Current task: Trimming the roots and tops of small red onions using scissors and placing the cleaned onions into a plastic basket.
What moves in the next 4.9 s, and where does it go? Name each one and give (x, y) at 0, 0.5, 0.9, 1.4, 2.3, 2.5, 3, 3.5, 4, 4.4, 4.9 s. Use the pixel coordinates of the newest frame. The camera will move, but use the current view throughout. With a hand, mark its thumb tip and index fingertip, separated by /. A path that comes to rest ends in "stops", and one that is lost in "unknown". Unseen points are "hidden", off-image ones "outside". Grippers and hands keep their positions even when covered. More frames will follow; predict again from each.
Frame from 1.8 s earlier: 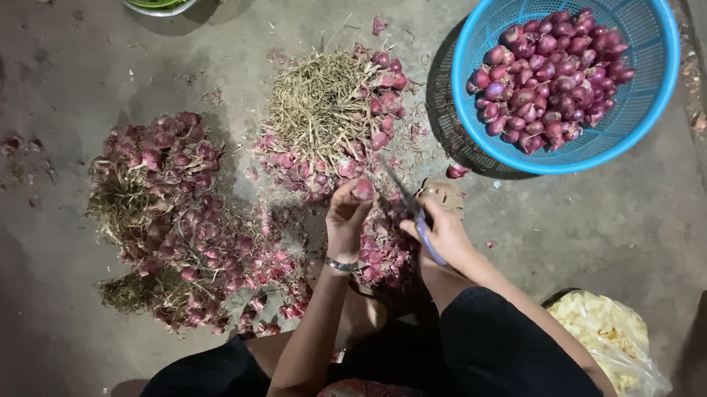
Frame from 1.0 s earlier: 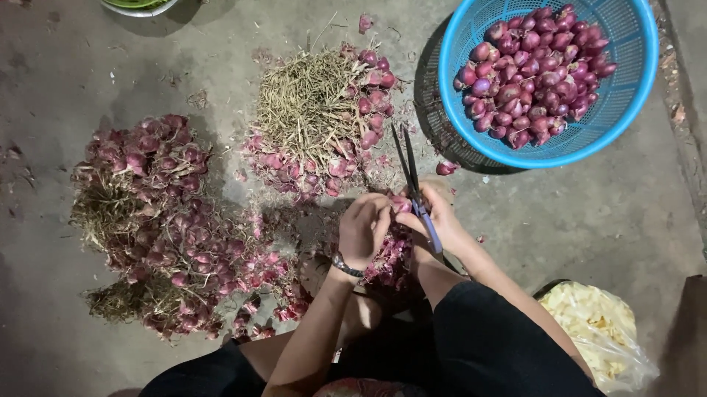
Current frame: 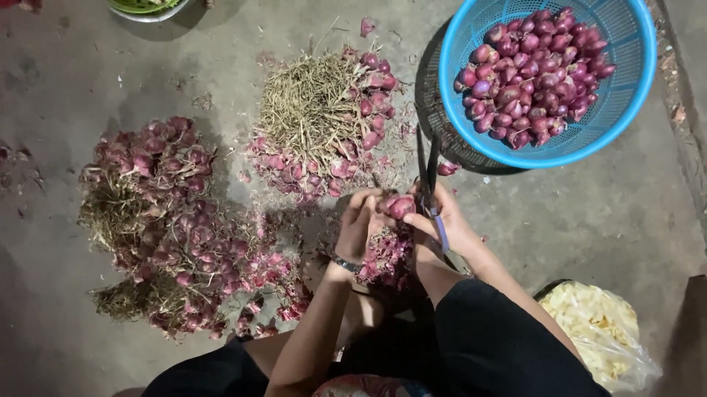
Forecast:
purple-handled scissors: (430, 198) (414, 206) (549, 129) (372, 214) (405, 192) (421, 194) (420, 208) (424, 204) (437, 202) (437, 190) (430, 197)
small red onion: (401, 206) (396, 225) (495, 105) hidden hidden hidden hidden hidden hidden hidden hidden
small red onion: hidden hidden hidden (301, 197) (382, 202) (396, 207) (399, 211) (402, 208) (409, 212) (412, 218) (400, 217)
left hand: (375, 198)/(379, 194) (391, 211)/(396, 209) (336, 166)/(333, 148) (307, 193)/(300, 188) (380, 215)/(376, 188) (389, 220)/(388, 200) (396, 219)/(395, 198) (401, 214)/(392, 207) (393, 215)/(393, 218) (393, 218)/(396, 225) (413, 229)/(386, 227)
right hand: (404, 217)/(412, 187) (397, 231)/(406, 199) (500, 146)/(529, 127) (371, 225)/(377, 221) (386, 214)/(396, 180) (398, 219)/(405, 184) (402, 224)/(417, 189) (410, 219)/(422, 189) (414, 216)/(423, 188) (420, 206)/(414, 192) (411, 222)/(416, 195)

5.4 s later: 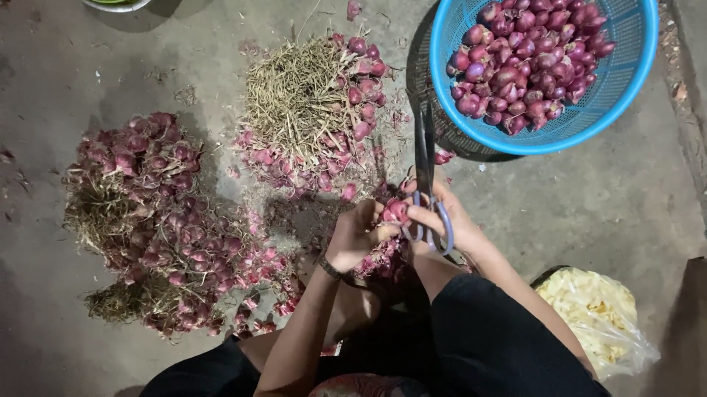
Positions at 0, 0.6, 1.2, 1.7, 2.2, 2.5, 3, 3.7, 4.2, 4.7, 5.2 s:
purple-handled scissors: (425, 185) (419, 188) (414, 170) (382, 137) (363, 145) (365, 172) (376, 155) (392, 178) (382, 181) (341, 171) (351, 172)
small red onion: (395, 211) (395, 212) (388, 207) (353, 174) (347, 185) (349, 198) (354, 193) hidden hidden hidden hidden
small red onion: hidden hidden hidden hidden hidden hidden hidden hidden (297, 140) (296, 156) (305, 168)
left hand: (403, 227)/(392, 218) (402, 224)/(395, 204) (384, 217)/(379, 227) (333, 176)/(329, 185) (272, 279)/(264, 275) (329, 242)/(320, 221) (309, 244)/(295, 249) (340, 194)/(333, 178) (310, 147)/(296, 134) (303, 157)/(297, 149) (292, 164)/(295, 157)
right hand: (407, 213)/(409, 190) (401, 206)/(400, 194) (395, 214)/(393, 177) (357, 185)/(366, 144) (344, 183)/(350, 157) (350, 204)/(353, 166) (353, 192)/(355, 169) (388, 190)/(389, 173) (374, 190)/(382, 186) (332, 184)/(349, 181) (354, 196)/(355, 159)

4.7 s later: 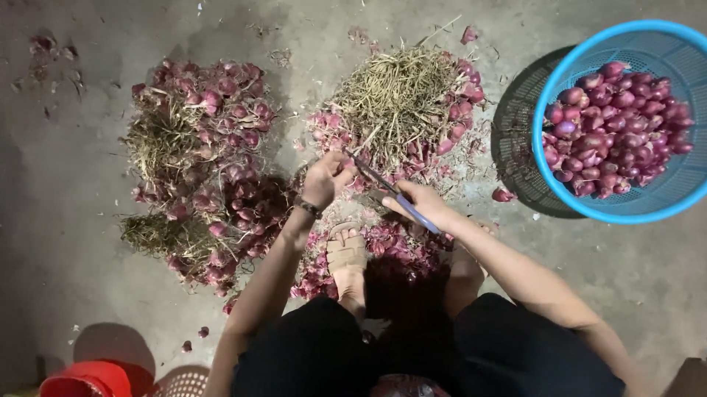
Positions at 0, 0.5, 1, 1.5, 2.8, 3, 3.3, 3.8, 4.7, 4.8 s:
purple-handled scissors: (394, 194) (407, 199) (417, 204) (446, 190) (450, 202) (442, 201) (435, 209) (437, 203) (552, 190) (598, 191)
small red onion: (346, 164) (362, 181) (374, 182) (408, 202) (414, 212) (412, 212) (413, 217) (409, 224) (503, 194) (569, 162)
left hand: (353, 167)/(349, 158) (353, 174)/(355, 167) (364, 177)/(371, 177) (403, 212)/(409, 190) (403, 216)/(413, 200) (417, 228)/(420, 197) (418, 228)/(420, 202) (403, 221)/(412, 211) (335, 155)/(336, 152) (326, 144)/(330, 133)
right hand: (383, 205)/(396, 206) (404, 223)/(414, 188) (412, 221)/(422, 199) (417, 210)/(430, 180) (421, 220)/(435, 195) (423, 219)/(430, 197) (424, 219)/(427, 198) (423, 222)/(427, 200) (512, 177)/(514, 176) (563, 177)/(567, 179)

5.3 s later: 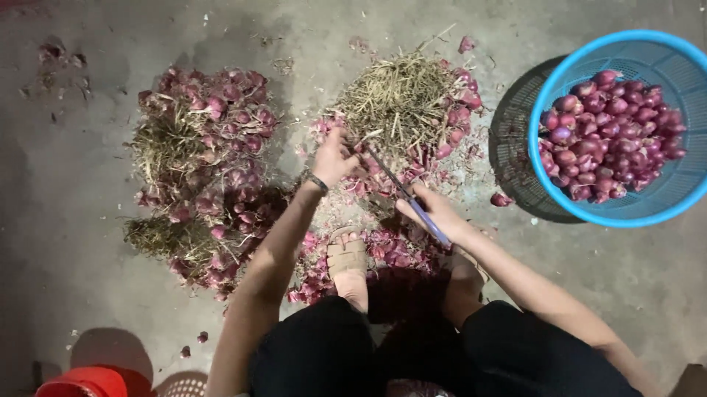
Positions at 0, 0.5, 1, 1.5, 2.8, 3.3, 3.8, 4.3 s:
purple-handled scissors: (407, 196) (427, 196) (396, 200) (403, 208) (427, 204) (442, 199) (439, 209) (440, 221)
small red onion: (349, 148) (349, 167) (351, 174) (351, 177) (396, 201) (408, 216) (411, 215) (364, 169)
left hand: (362, 156)/(351, 134) (352, 171)/(348, 152) (346, 177)/(341, 163) (343, 179)/(338, 167) (396, 214)/(395, 202) (402, 229)/(402, 204) (412, 221)/(411, 204) (369, 178)/(354, 162)
right hand: (398, 201)/(407, 202) (415, 201)/(424, 206) (393, 209)/(400, 215) (396, 216)/(407, 226) (406, 215)/(421, 186) (426, 214)/(423, 202) (421, 217)/(432, 192) (425, 231)/(431, 209)

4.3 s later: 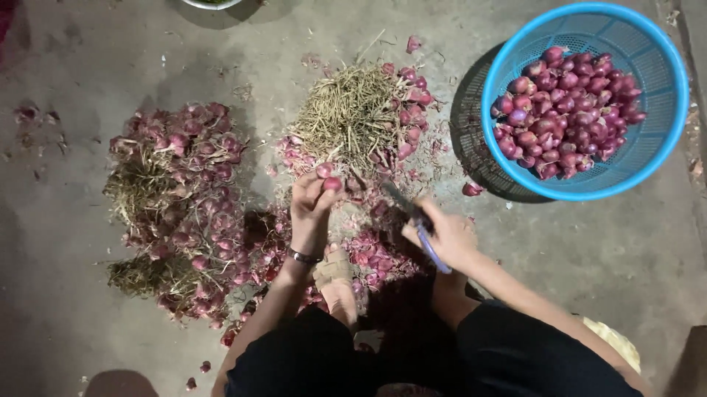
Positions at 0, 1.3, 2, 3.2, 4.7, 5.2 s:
purple-handled scissors: (416, 217) (402, 202) (558, 169) (377, 223) (395, 209) (396, 208)
small red onion: (329, 179) (372, 213) (517, 150) hidden hidden hidden
small red onion: hidden hidden hidden (330, 212) (376, 221) (379, 224)
left hand: (335, 187)/(319, 173) (359, 198)/(380, 196) (281, 151)/(285, 145) (334, 212)/(333, 205) (365, 224)/(370, 223) (371, 223)/(378, 214)
right hand: (402, 230)/(407, 206) (387, 222)/(395, 193) (521, 171)/(546, 155) (369, 237)/(380, 229) (383, 226)/(387, 202) (388, 226)/(388, 202)

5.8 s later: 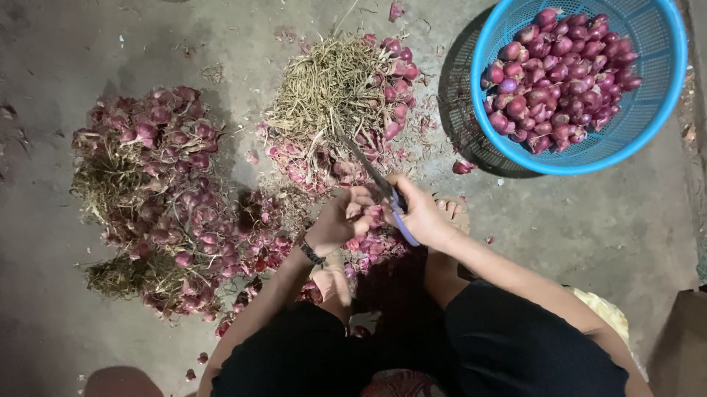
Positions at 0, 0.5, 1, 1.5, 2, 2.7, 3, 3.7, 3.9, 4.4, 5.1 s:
purple-handled scissors: (390, 194) (401, 188) (398, 190) (389, 196) (405, 194) (391, 203) (396, 185) (399, 187) (396, 184) (597, 138) (399, 204)
small red onion: (373, 212) (375, 211) (377, 212) (371, 206) (343, 176) (343, 185) (368, 202) (380, 215) (382, 216) hidden hidden
left hand: (377, 220)/(375, 193) (377, 222)/(379, 181) (381, 225)/(379, 187) (375, 207)/(374, 196) (335, 182)/(337, 171) (338, 187)/(342, 179) (378, 209)/(371, 188) (367, 210)/(368, 207) (372, 204)/(377, 201) (385, 140)/(385, 136) (309, 169)/(297, 147)
right hand: (384, 215)/(382, 187) (382, 210)/(388, 177) (387, 209)/(390, 182) (376, 219)/(382, 196) (394, 212)/(403, 183) (392, 224)/(395, 200) (379, 207)/(388, 186) (383, 215)/(384, 188) (385, 218)/(382, 191) (546, 151)/(585, 135) (389, 213)/(397, 209)

